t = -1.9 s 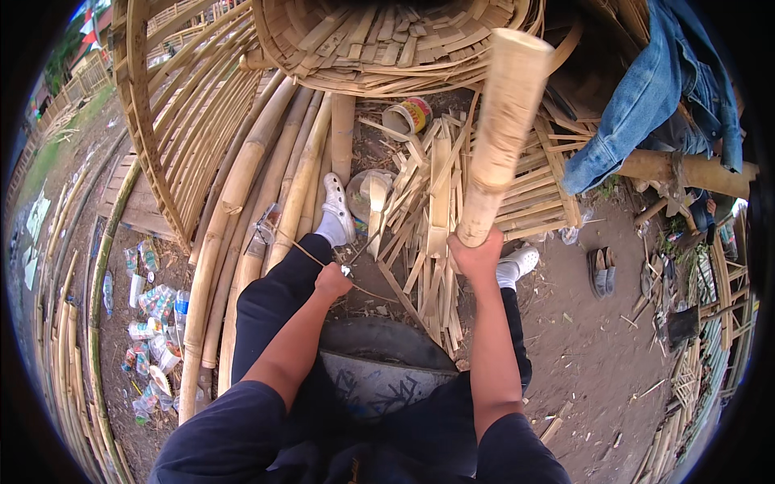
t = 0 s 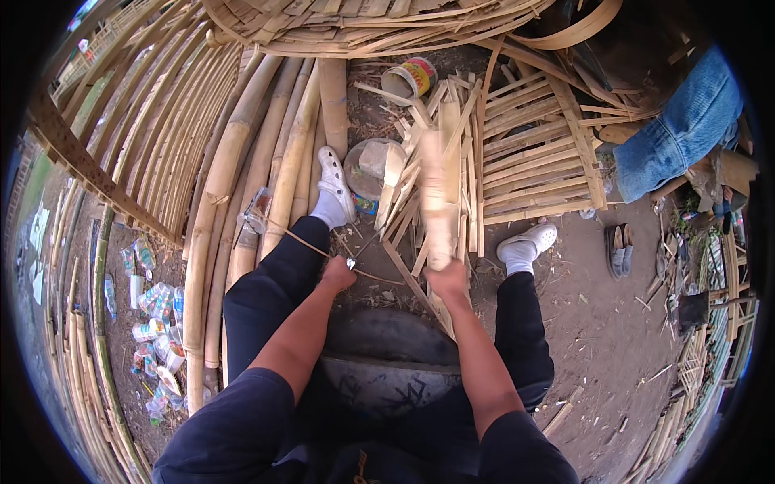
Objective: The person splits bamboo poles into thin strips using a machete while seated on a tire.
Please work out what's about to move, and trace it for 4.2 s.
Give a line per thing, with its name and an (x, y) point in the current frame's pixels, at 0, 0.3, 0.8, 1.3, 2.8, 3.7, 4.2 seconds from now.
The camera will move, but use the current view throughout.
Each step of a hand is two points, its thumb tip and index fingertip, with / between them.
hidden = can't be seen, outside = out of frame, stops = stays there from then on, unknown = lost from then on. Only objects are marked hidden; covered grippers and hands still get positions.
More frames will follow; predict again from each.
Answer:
thick bamboo club: (438, 206) (414, 246) (446, 208) (409, 236) (408, 267) (404, 273) (404, 273)
machete with metal handle: (363, 248) (357, 256) (355, 244) (357, 251) (359, 264) stops
wide bamboo slat: (390, 184) (391, 212) (358, 159) (358, 168) (327, 199) (306, 205) (306, 205)
narrow bamboo strip: hidden hidden (373, 175) (372, 180) (442, 276) (569, 228) hidden
left hand: (350, 277)/(345, 270) (346, 279)/(340, 273) (341, 270)/(335, 279) (342, 280)/(339, 288) (343, 291)/(339, 298) (345, 294)/(344, 302) (354, 295)/(351, 297)
right hand: (428, 268)/(436, 261) (422, 287)/(432, 283) (441, 267)/(443, 263) (423, 283)/(433, 276) (412, 288)/(433, 259) (551, 203)/(555, 194) (433, 289)/(435, 287)

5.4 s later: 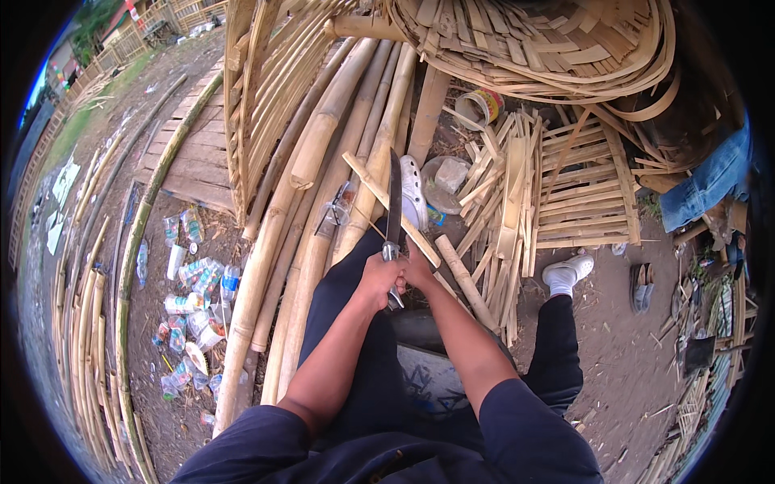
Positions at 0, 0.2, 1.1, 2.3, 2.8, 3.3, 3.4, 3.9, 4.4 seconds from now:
machete with metal handle: (395, 218) (414, 203) (403, 195) (380, 176) (365, 171) (373, 165) (378, 164) (450, 193) (483, 218)
wide bamboo slat: (387, 206) (387, 206) (387, 206) (400, 206) (400, 211) (429, 179) (450, 189) (479, 219) (475, 230)
thin curved bamboo sliver: (379, 232) (395, 230) hidden hidden hidden hidden hidden hidden hidden
left hand: (410, 264)/(405, 263) (420, 260)/(417, 255) (417, 251)/(415, 244) (407, 244)/(401, 236) (401, 239)/(394, 231) (404, 237)/(399, 229) (406, 239)/(401, 231) (433, 263)/(425, 269) (452, 277)/(438, 292)
right hand: (398, 258)/(407, 242) (400, 249)/(404, 241) (540, 265)/(540, 260) (406, 233)/(416, 220) (389, 212)/(394, 205) (431, 210)/(434, 199) (445, 212)/(450, 206) (469, 229)/(475, 226) (465, 234)/(472, 229)

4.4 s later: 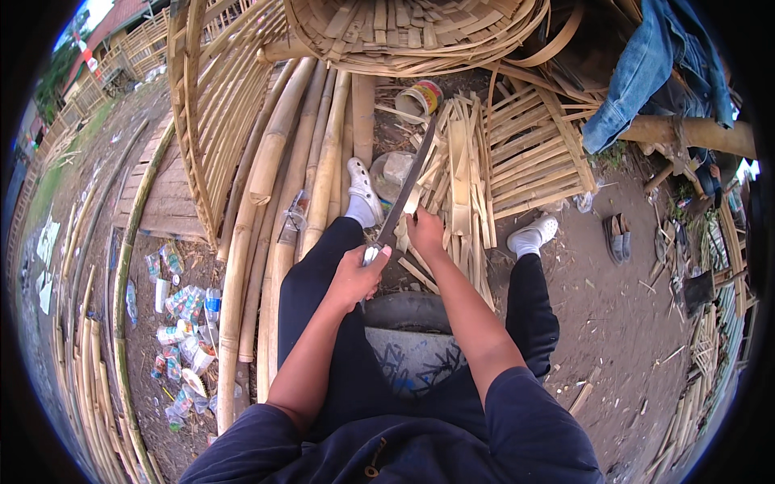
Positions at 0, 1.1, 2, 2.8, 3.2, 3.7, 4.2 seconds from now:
thick bamboo club: hidden (428, 271) (423, 260) (536, 136) (462, 194) (457, 197) (559, 94)
machete with metal handle: (406, 191) (406, 198) (378, 176) (403, 175) (403, 192) (392, 209) (393, 213)
wide bamboo slat: (412, 208) (449, 206) (442, 211) (440, 239) (433, 244) (426, 232) (416, 224)
left hand: (390, 250)/(381, 267) (364, 266)/(359, 257) (344, 241)/(338, 251) (353, 231)/(350, 242) (366, 240)/(358, 243) (386, 247)/(380, 252) (398, 262)/(389, 265)
right hand: (408, 216)/(413, 211) (454, 304)/(465, 300) (448, 291)/(459, 285) (531, 232)/(535, 218) (481, 249)/(493, 243) (476, 253)/(489, 249) (525, 189)/(532, 181)

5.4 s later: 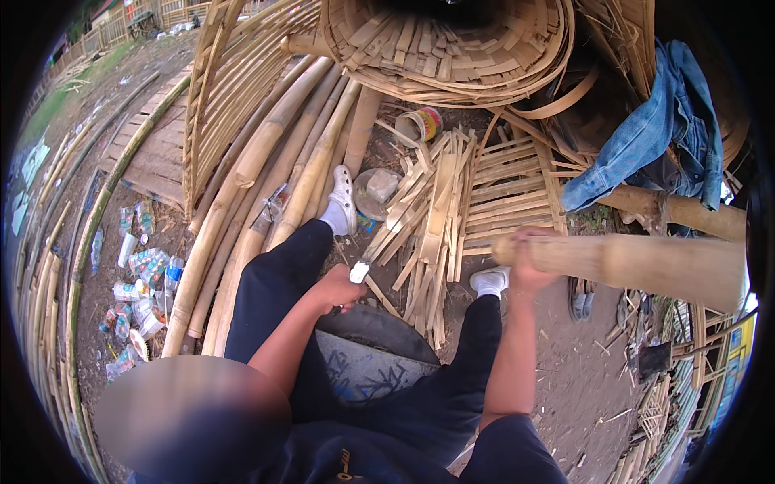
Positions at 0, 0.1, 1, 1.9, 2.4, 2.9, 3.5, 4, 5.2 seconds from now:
thick bamboo club: (618, 261) (451, 237) (427, 268) (432, 260) (421, 264) (438, 220) (413, 244) (409, 252) (416, 266)
machete with metal handle: (381, 246) (395, 248) (379, 274) (376, 261) (366, 252) (361, 250) (358, 256) (363, 260) (371, 263)
wide bamboo slat: (390, 234) (406, 237) (392, 264) (396, 240) (378, 227) (373, 226) (368, 226) (373, 231) (377, 230)
left hand: (363, 291)/(359, 291) (366, 294)/(364, 290) (363, 306)/(359, 305) (361, 293)/(357, 294) (358, 281)/(352, 284) (354, 282)/(344, 279) (345, 290)/(340, 284) (350, 292)/(347, 286) (355, 291)/(350, 292)
right hand: (502, 252)/(514, 245) (451, 284)/(461, 279) (443, 310)/(456, 305) (441, 303)/(452, 299) (423, 309)/(427, 305) (431, 284)/(437, 275) (421, 288)/(426, 280) (417, 293)/(427, 285) (421, 303)/(431, 300)

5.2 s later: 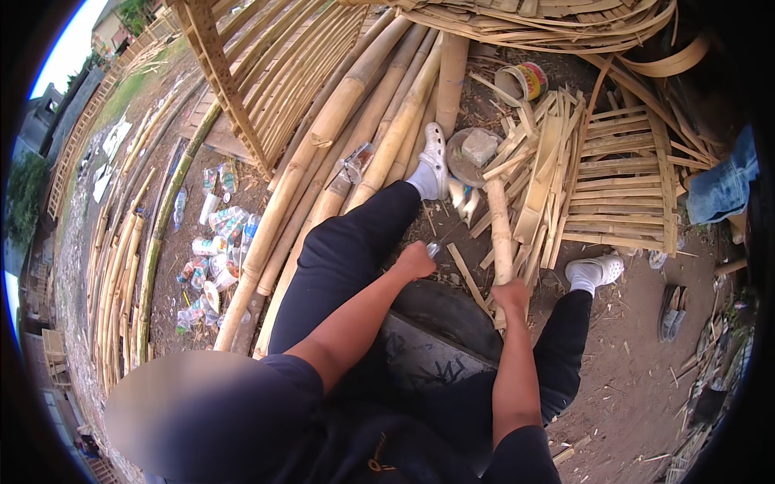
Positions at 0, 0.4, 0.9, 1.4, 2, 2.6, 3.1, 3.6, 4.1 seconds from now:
thick bamboo club: (500, 242) (554, 180) (506, 238) (498, 237) (506, 220) (497, 244) (499, 244) (497, 227) (486, 253)
machete with metal handle: (449, 235) (434, 237) (432, 232) (434, 227) (439, 218) (435, 230) (433, 233) (433, 229) (427, 244)
wide bamboo slat: (459, 197) (453, 194) (437, 198) (456, 182) (450, 162) (423, 185) (442, 177) (456, 161) (473, 184)
left hand: (428, 264)/(423, 264) (416, 265)/(412, 262) (409, 256)/(404, 259) (411, 249)/(405, 253) (407, 249)/(409, 244) (411, 255)/(405, 258) (404, 252)/(398, 256) (408, 255)/(402, 261) (401, 265)/(397, 269)
right hand: (499, 286)/(512, 283) (525, 251)/(535, 242) (502, 284)/(516, 283) (488, 281)/(500, 279) (497, 271)/(507, 265) (497, 291)/(508, 285) (500, 289)/(512, 287) (498, 281)/(510, 275) (490, 296)/(502, 289)

